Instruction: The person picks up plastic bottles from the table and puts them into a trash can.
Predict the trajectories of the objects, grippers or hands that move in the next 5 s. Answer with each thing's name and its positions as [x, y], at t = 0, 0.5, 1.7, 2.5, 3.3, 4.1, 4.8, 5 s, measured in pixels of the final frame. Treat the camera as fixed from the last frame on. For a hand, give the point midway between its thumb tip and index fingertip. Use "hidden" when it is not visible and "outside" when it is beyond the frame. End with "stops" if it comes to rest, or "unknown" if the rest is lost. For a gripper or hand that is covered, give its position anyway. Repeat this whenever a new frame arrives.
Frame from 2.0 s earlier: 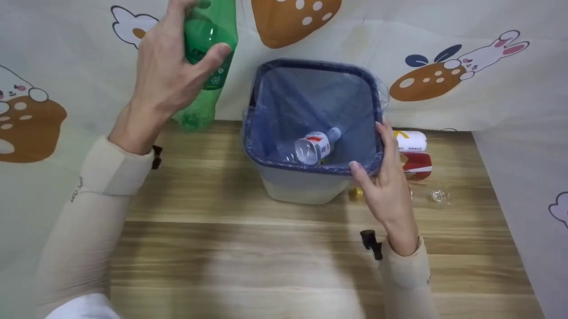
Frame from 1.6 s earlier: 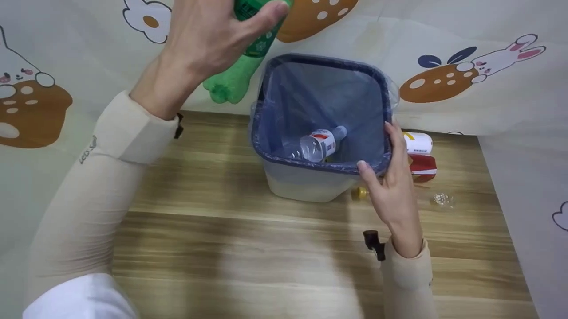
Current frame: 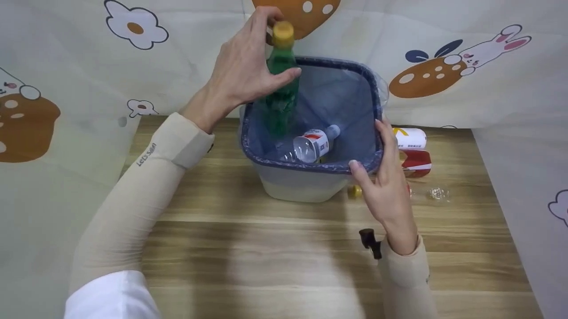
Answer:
green bottle with yellow cap: [281, 84] [286, 115] stops
clear cola bottle with red label and yellow cap: [411, 191] [411, 191] [411, 191] [411, 191] [396, 199] [394, 197] [424, 167] [433, 162]
left hand: [287, 46] [282, 55] [264, 98] [253, 122] [259, 129] [256, 134] stops
right hand: [361, 144] [360, 143] [390, 146] [406, 156] [380, 197] [378, 197] [415, 167] [422, 160]

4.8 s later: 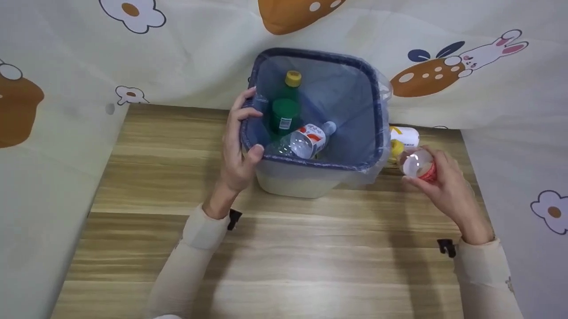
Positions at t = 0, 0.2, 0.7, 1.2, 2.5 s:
clear cola bottle with red label and yellow cap: [421, 167] [430, 161] [463, 125] [472, 104] [372, 88]
right hand: [410, 166] [418, 159] [445, 118] [456, 91] [374, 70]

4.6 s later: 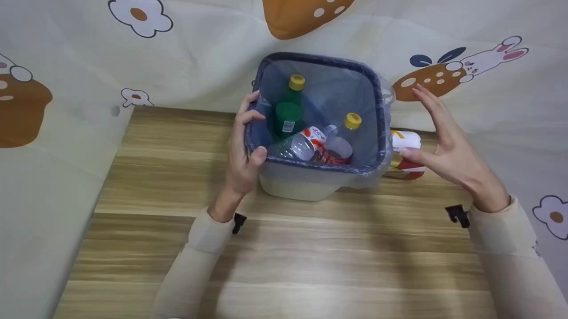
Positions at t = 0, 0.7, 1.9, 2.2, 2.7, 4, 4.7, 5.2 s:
bottle with red and gold label: [404, 167] [404, 167] [404, 167] [404, 167] [395, 166] [391, 179] stops
right hand: [402, 123] [395, 148] [384, 166] [380, 175] [380, 174] [369, 179] [370, 179] [379, 180]

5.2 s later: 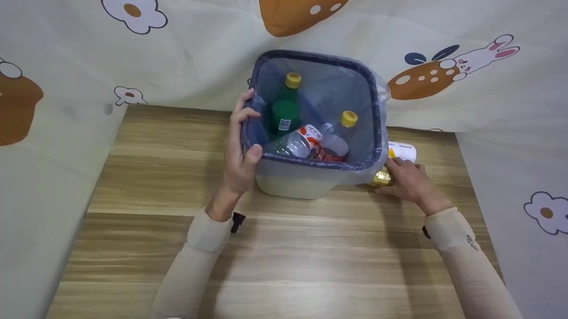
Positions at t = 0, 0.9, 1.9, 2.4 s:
bottle with red and gold label: [390, 176] [420, 152] [439, 111] [420, 84]
right hand: [375, 178] [406, 157] [427, 105] [405, 82]

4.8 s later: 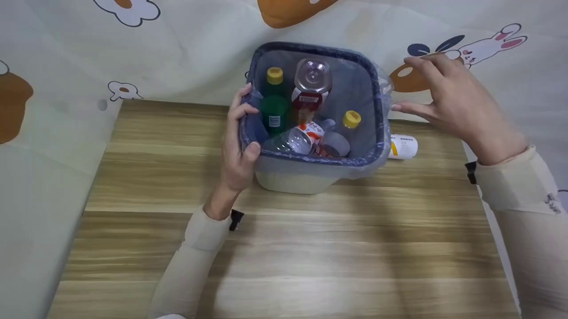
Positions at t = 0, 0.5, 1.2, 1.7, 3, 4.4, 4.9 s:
right hand: [397, 86] [399, 96] [390, 110] [390, 115] [376, 136] [371, 143] [375, 145]

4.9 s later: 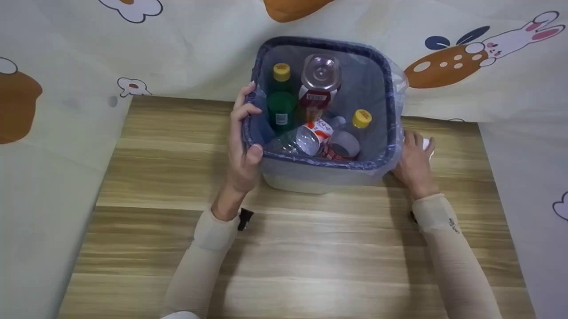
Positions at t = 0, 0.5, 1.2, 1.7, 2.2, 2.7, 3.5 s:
clear bottle with white and yellow label: [412, 148] [412, 148] [431, 132] [450, 115] [456, 110] [466, 105] [478, 91]
right hand: [388, 144] [389, 142] [403, 130] [417, 115] [424, 112] [436, 106] [446, 90]

